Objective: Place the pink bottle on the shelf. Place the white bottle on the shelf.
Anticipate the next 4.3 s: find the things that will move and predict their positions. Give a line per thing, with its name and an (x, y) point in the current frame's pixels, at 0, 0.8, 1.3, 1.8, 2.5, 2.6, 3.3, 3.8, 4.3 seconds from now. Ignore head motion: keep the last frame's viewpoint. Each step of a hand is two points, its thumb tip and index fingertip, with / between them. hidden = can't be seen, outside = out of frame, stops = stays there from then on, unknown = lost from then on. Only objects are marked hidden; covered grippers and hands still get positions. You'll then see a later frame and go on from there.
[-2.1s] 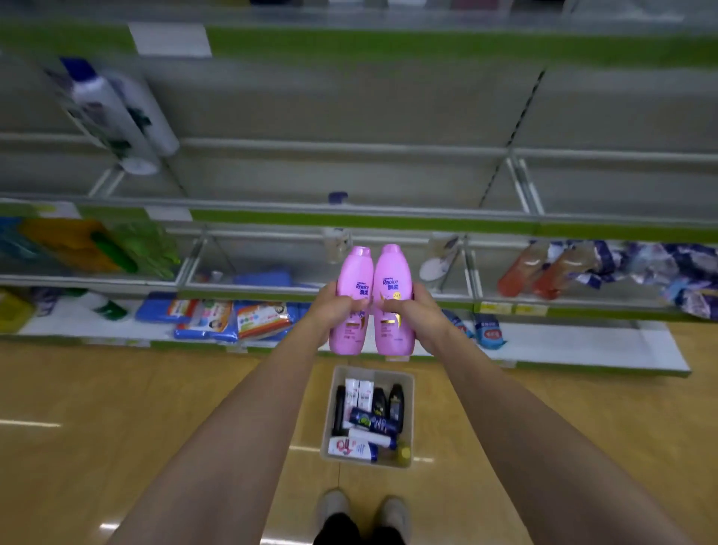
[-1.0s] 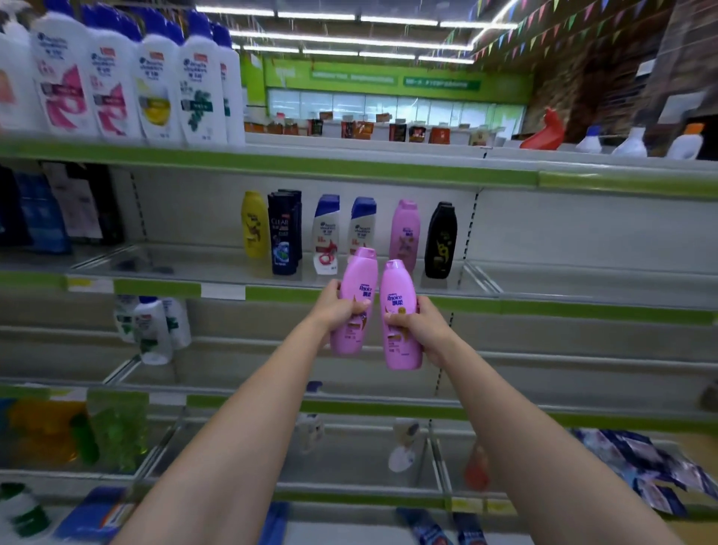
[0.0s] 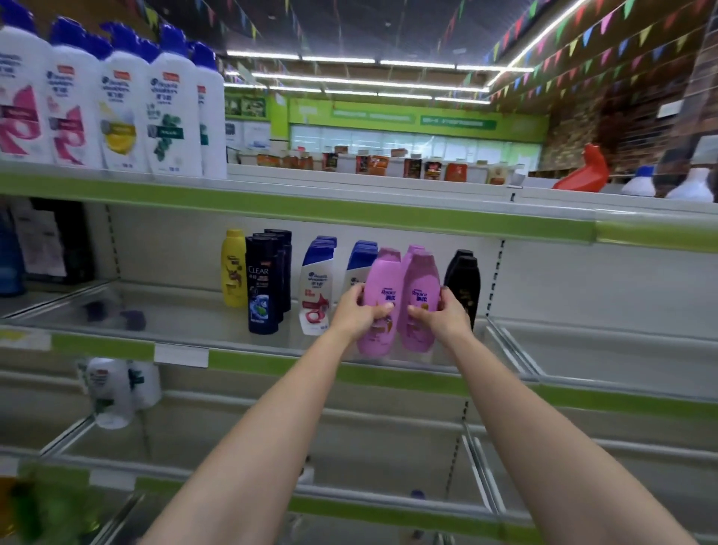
pink shampoo bottle: (381, 303) (406, 310) (413, 306) stops
left hand: (396, 307)/(380, 292) (414, 316)/(395, 301) (422, 319)/(393, 307) (380, 394)/(374, 371) outside outside outside outside outside
right hand: (404, 307)/(423, 295) (436, 330)/(439, 317) (455, 346)/(451, 328) (413, 408)/(422, 383) outside outside outside outside outside

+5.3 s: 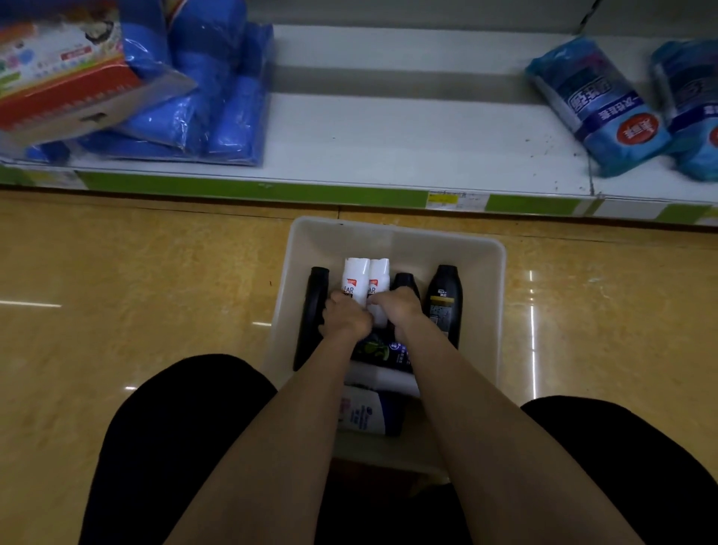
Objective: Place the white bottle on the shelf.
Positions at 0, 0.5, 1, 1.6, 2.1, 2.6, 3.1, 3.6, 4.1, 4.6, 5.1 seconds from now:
left hand: (370, 307)/(335, 296) (368, 307)/(362, 294) (452, 351)/(345, 280) unknown
right hand: (368, 303)/(371, 304) (375, 309)/(365, 300) (394, 315)/(394, 263) unknown

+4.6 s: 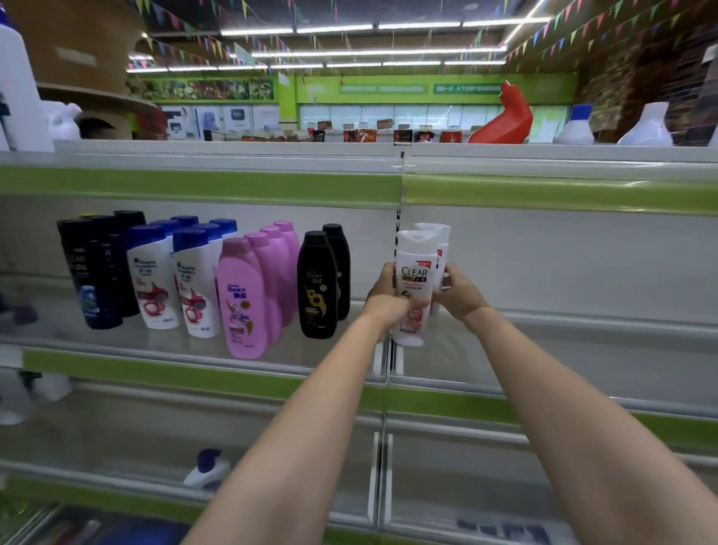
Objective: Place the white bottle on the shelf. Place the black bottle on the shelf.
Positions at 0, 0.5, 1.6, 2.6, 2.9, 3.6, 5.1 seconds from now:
white Clear shampoo bottle: (439, 267) (411, 276) stops
left hand: (428, 302)/(409, 274) (439, 308)/(406, 282) (154, 534)/(167, 498) outside outside outside outside
right hand: (423, 296)/(430, 274) (470, 307)/(469, 295) (178, 542)/(224, 503) outside outside outside outside

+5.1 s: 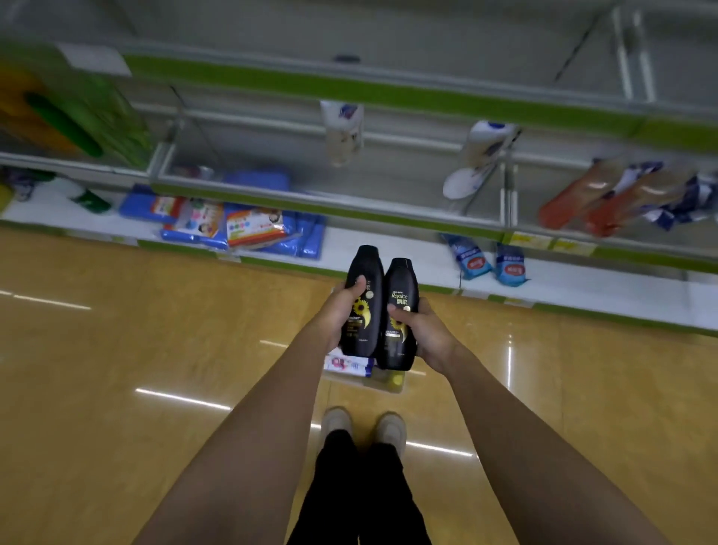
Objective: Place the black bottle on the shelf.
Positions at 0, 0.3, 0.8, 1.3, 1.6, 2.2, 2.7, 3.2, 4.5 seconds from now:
black shampoo bottle: (361, 301) (355, 251) (372, 46) outside hidden hidden hidden hidden hidden
black shampoo bottle: (398, 314) (405, 266) (500, 33) hidden hidden hidden hidden hidden hidden
left hand: (365, 277)/(368, 284) (370, 224)/(364, 229) (407, 43)/(406, 3) unknown
right hand: (386, 306)/(392, 300) (386, 256)/(396, 250) (436, 79)/(469, 52) unknown

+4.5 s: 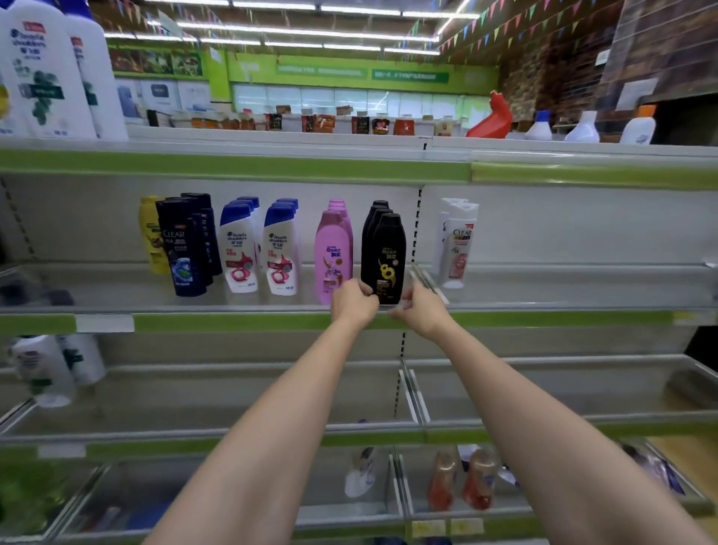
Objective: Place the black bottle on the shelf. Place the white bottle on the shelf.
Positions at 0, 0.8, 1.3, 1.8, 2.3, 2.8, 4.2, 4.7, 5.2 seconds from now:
white Head & Shoulders bottle with blue cap: outside outside outside outside outside outside outside (221, 482) (220, 382)
white Head & Shoulders bottle with blue cap: outside outside outside outside outside outside (269, 544) (275, 473) (280, 380)
left hand: (371, 298)/(369, 291) (309, 525)/(300, 519) outside outside outside outside (217, 537)/outside (252, 459)/(260, 461) (252, 383)/(252, 365)
right hand: (386, 312)/(404, 298) (326, 537)/(342, 498) outside outside outside outside (271, 513)/(254, 543) (273, 443)/(258, 460) (260, 396)/(262, 373)

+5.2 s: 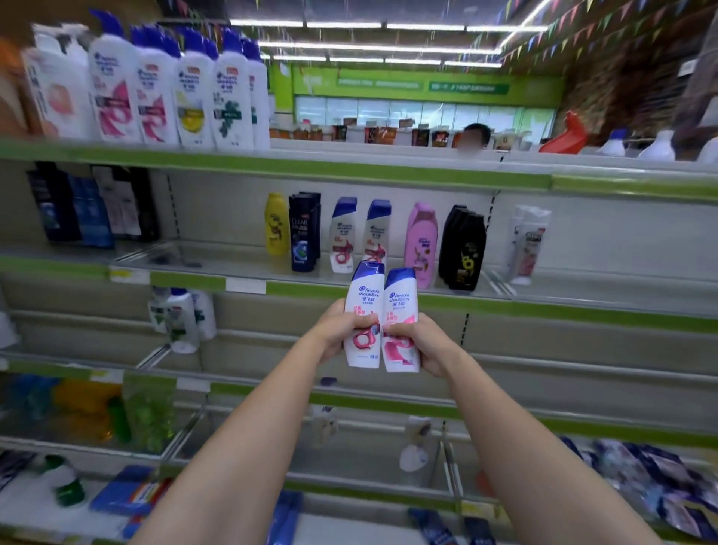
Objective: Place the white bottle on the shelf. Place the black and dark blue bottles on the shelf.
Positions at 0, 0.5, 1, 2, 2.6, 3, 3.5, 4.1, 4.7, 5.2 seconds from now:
white Head & Shoulders bottle with blue cap: (363, 315) (356, 277) (334, 232) (337, 235) (342, 232) (342, 232) hidden hidden hidden hidden
white Head & Shoulders bottle with blue cap: (401, 320) (394, 289) (379, 239) (371, 238) (375, 234) (375, 234) hidden hidden hidden hidden
left hand: (376, 323)/(376, 310) (366, 288)/(355, 273) (344, 243)/(330, 230) (345, 248)/(326, 240) (341, 341)/(331, 323) (330, 423)/(324, 399) (331, 527)/(327, 502) outside outside outside
right hand: (381, 333)/(378, 319) (378, 305)/(383, 291) (372, 250)/(392, 240) (365, 257)/(393, 249) (357, 338)/(368, 313) (353, 430)/(359, 398) (356, 529)/(362, 500) outside outside outside

